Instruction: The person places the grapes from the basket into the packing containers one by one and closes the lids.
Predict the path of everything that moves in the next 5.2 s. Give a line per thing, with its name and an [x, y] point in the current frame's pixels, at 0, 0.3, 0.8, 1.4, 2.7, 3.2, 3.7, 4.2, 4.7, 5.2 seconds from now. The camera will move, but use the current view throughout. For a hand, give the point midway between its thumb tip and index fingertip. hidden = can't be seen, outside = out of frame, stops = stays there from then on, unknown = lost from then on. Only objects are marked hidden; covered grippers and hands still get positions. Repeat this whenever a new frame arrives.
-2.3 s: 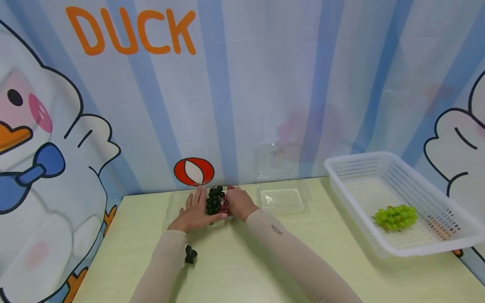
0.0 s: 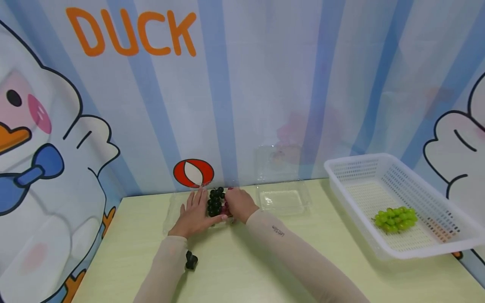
right hand: [229, 202] [232, 195] [238, 184] stops

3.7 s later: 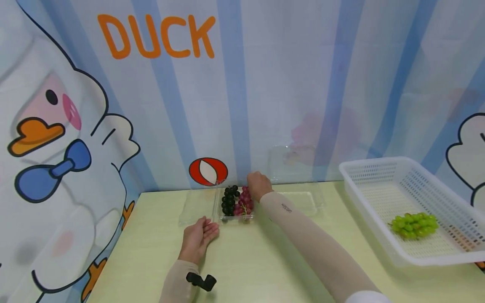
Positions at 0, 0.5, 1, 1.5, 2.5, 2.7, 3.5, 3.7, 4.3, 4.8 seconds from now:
clear plastic clamshell container: [222, 205] [222, 205] [222, 203] [222, 202] [224, 199] [225, 198] [228, 197] [229, 197] [231, 196] [233, 196]
left hand: [211, 213] [206, 212] [197, 211] [192, 206] [199, 200] [200, 199] [206, 197] [208, 198] [213, 200] [218, 202]

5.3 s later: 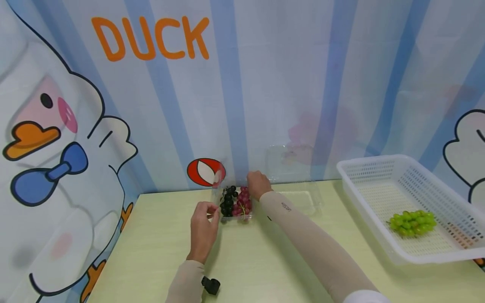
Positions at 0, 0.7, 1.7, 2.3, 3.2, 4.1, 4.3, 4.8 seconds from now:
left hand: [220, 205] [223, 208] [227, 211] [228, 211] [228, 212] [229, 204] stops

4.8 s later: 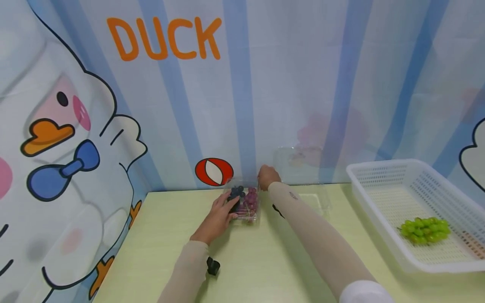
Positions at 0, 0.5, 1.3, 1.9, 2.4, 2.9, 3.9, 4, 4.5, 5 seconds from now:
left hand: [238, 202] [243, 197] [248, 189] stops
right hand: [256, 179] [259, 181] [258, 179] [258, 179] [258, 179] [256, 193] [256, 201] stops

